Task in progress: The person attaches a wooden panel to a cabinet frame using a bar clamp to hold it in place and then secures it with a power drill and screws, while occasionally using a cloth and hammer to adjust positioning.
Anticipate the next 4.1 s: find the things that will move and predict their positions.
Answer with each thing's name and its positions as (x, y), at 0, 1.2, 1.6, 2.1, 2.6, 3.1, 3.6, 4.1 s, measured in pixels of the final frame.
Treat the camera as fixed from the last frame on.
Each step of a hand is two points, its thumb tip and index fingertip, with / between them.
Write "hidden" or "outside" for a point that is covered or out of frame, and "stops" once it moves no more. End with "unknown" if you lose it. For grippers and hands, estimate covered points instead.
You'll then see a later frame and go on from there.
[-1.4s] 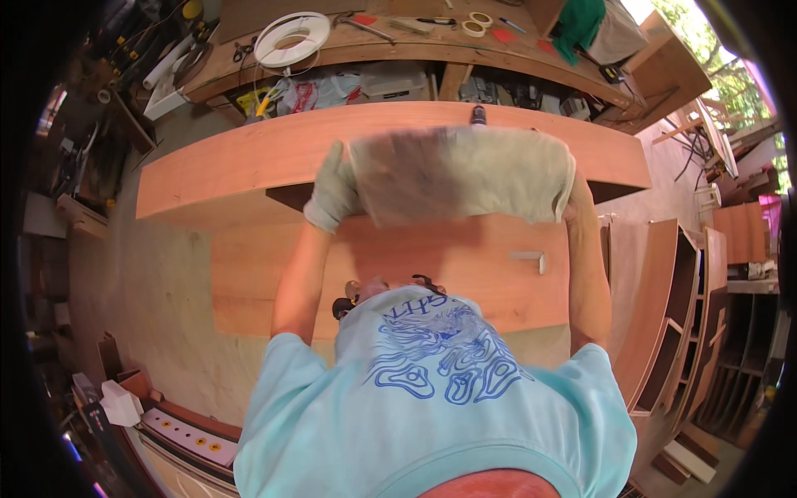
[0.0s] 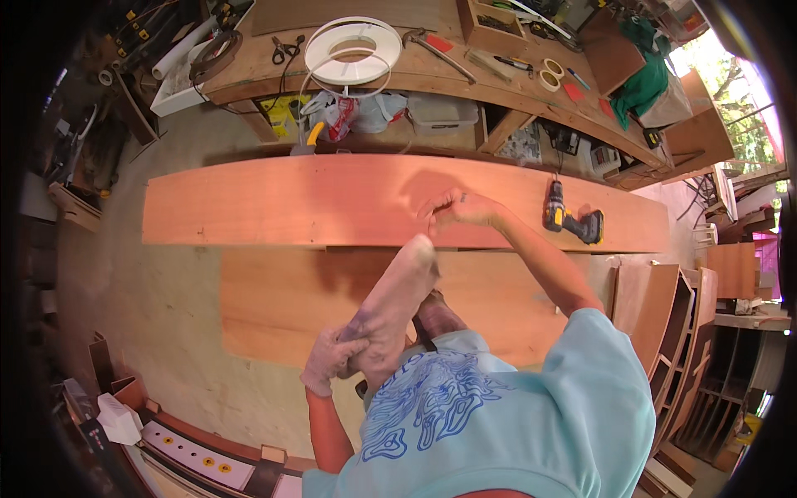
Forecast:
dirty gray cloth: (394, 303) (341, 315) (418, 329) (427, 365) (370, 273) (352, 250) (337, 256) (335, 238)
steel claw hammer: (441, 54) (462, 73) (440, 346) (473, 344) (383, 260) (369, 217) (336, 205) (366, 217)
left hand: (366, 344)/(368, 335) (356, 333)/(353, 332) (415, 359)/(419, 350) (409, 378)/(410, 370) (371, 278)/(368, 270) (353, 249)/(352, 234) (330, 256)/(337, 248) (317, 256)/(317, 240)
right hand: (435, 221)/(425, 222) (467, 103)/(475, 112) (466, 368)/(457, 355) (493, 360)/(485, 359) (376, 268)/(377, 255) (360, 235)/(363, 222) (340, 224)/(344, 207) (357, 241)/(360, 236)

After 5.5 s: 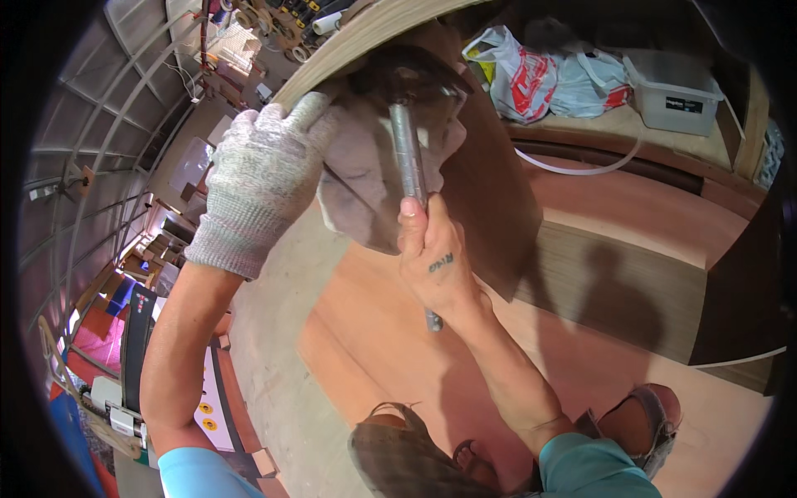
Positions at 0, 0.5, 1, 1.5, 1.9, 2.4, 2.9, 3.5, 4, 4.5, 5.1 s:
dirty gray cloth: (374, 168) (375, 158) (371, 147) (388, 150) (372, 165) (397, 190) (478, 258) (506, 279) (515, 298) (540, 241) (525, 275)
steel claw hammer: (410, 168) (407, 155) (419, 137) (492, 178) (417, 189) (428, 206) (488, 291) (535, 355) (569, 317) (561, 325) (525, 325)
left hand: (301, 144)/(317, 119) (306, 155)/(322, 120) (301, 149)/(314, 119) (309, 146)/(323, 114) (320, 145)/(334, 110) (362, 185)/(356, 132) (468, 251)/(476, 221) (529, 277)/(534, 271) (537, 260)/(539, 252) (564, 257)/(562, 247) (518, 282)/(528, 251)
right hand: (403, 203)/(414, 224) (404, 187)/(412, 212) (415, 153)/(413, 177) (477, 227)/(456, 246) (413, 231)/(425, 252) (426, 250)/(433, 264) (480, 312)/(468, 321) (544, 347)/(527, 356) (563, 348)/(542, 358) (565, 326)/(549, 334) (529, 324)/(511, 335)

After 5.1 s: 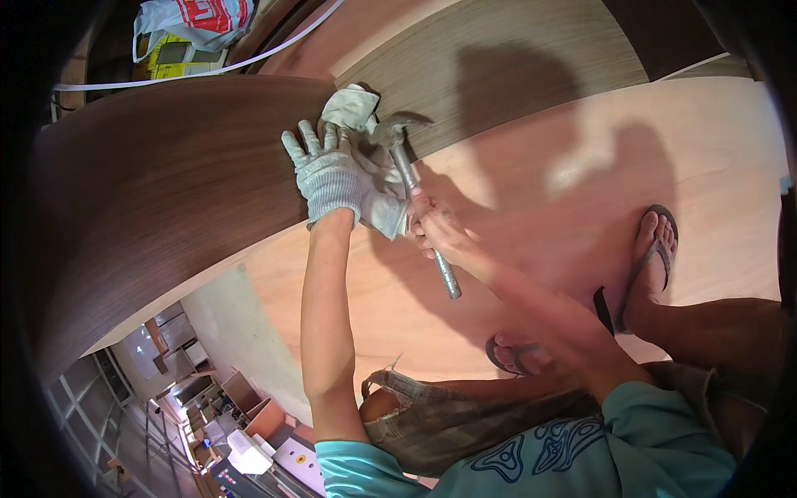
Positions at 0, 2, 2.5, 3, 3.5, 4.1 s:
dirty gray cloth: (364, 149) (363, 111) (358, 117) (356, 117) (357, 115) (349, 105)
steel claw hammer: (415, 193) (402, 112) (391, 121) (402, 119) (385, 92) (380, 113)
left hand: (364, 162)/(344, 126) (336, 107)/(326, 82) (338, 100)/(324, 78) (335, 108)/(322, 77) (340, 100)/(332, 69) (341, 105)/(324, 67)
right hand: (418, 189)/(413, 216) (395, 100)/(389, 132) (380, 108)/(383, 141) (395, 114)/(394, 147) (373, 77)/(379, 115) (372, 108)/(378, 142)

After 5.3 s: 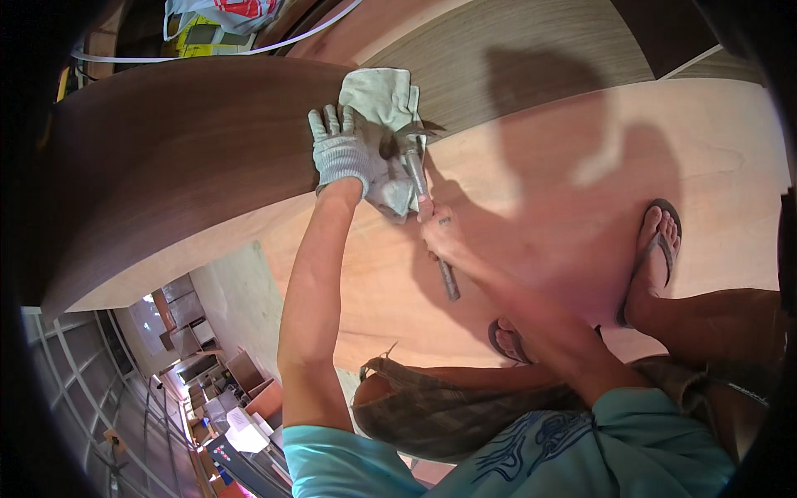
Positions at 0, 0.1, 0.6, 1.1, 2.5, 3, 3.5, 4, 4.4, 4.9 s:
dirty gray cloth: (384, 131) (387, 131) (377, 139) (299, 163) (324, 297) (419, 304) (334, 297) hidden hidden (45, 267)
steel claw hammer: (425, 199) (431, 191) (416, 190) (403, 202) (313, 103) (403, 78) (377, 74) (230, 135) (164, 200) (142, 193)
left hand: (370, 148)/(358, 114) (369, 146)/(357, 112) (372, 143)/(359, 113) (280, 186)/(273, 128) (348, 282)/(344, 279) (425, 320)/(405, 307) (354, 286)/(340, 262) (56, 225)/(79, 245) (63, 263)/(57, 291) (64, 256)/(53, 288)
right hand: (425, 192)/(424, 221) (430, 185)/(425, 217) (417, 179)/(414, 213) (404, 204)/(404, 235) (361, 96)/(370, 140) (447, 60)/(440, 96) (421, 85)/(409, 126) (264, 194)/(292, 228) (165, 222)/(202, 225) (134, 213)/(171, 226)

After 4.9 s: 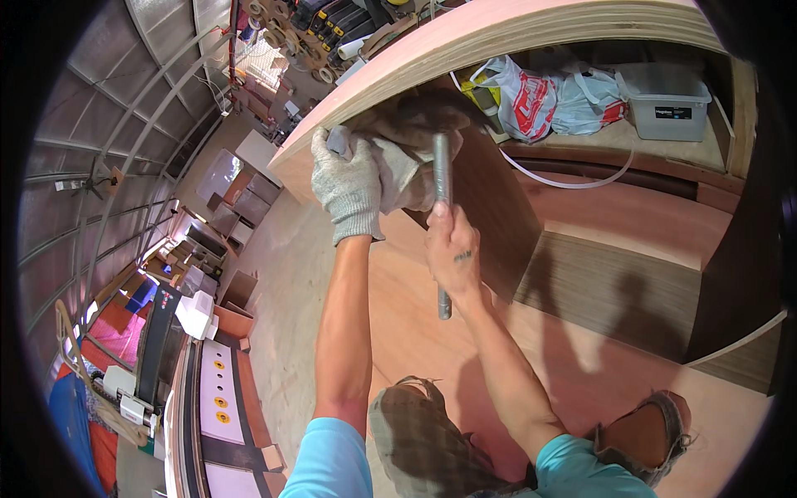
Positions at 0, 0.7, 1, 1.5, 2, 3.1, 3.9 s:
dirty gray cloth: (401, 162) (401, 155) (405, 230) (422, 367) (429, 378) (425, 368) (407, 370)
steel claw hammer: (443, 199) (413, 186) (522, 241) (494, 342) (478, 370) (484, 365) (484, 365)
left hand: (359, 139)/(321, 128) (357, 139)/(320, 123) (366, 249)/(342, 222) (402, 352)/(399, 348) (404, 375)/(402, 374) (404, 367)/(398, 369) (473, 272)/(467, 272)
right hand: (439, 205)/(435, 226) (410, 198)/(416, 217) (518, 250)/(499, 266) (508, 366)/(512, 364) (499, 382)/(500, 380) (475, 248)/(475, 213) (496, 316)/(506, 297)

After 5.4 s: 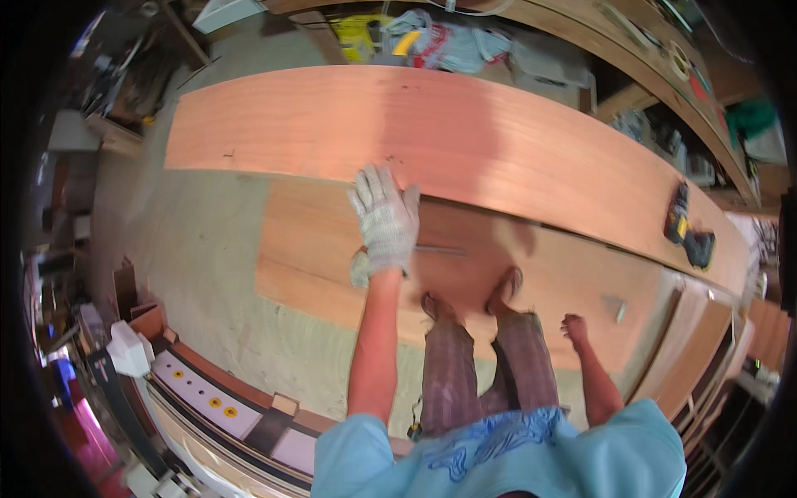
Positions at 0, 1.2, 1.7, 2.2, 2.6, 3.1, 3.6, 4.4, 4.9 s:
black and yellow cordless drill: (686, 228) (686, 233) (686, 231) (687, 228) (699, 228) (700, 228) (472, 489) (416, 492) (391, 455)
thin metal drill bit: hidden (443, 321) (443, 321) (443, 317) (439, 315) hidden hidden (251, 472) (151, 437)
left hand: (415, 186)/(379, 164) (447, 360)/(445, 361) (451, 322)/(448, 318) (442, 321)/(442, 324) (442, 333)/(439, 333) (404, 366)/(405, 370) (355, 305)/(367, 294) (361, 308)/(380, 300) (375, 279)/(394, 280)
right hand: (567, 315)/(563, 318) (704, 237)/(708, 213) (695, 232)/(699, 210) (702, 228)/(706, 206) (717, 220)/(720, 202) (684, 232)/(688, 209) (512, 424)/(520, 398) (483, 427)/(491, 404) (465, 419)/(465, 391)

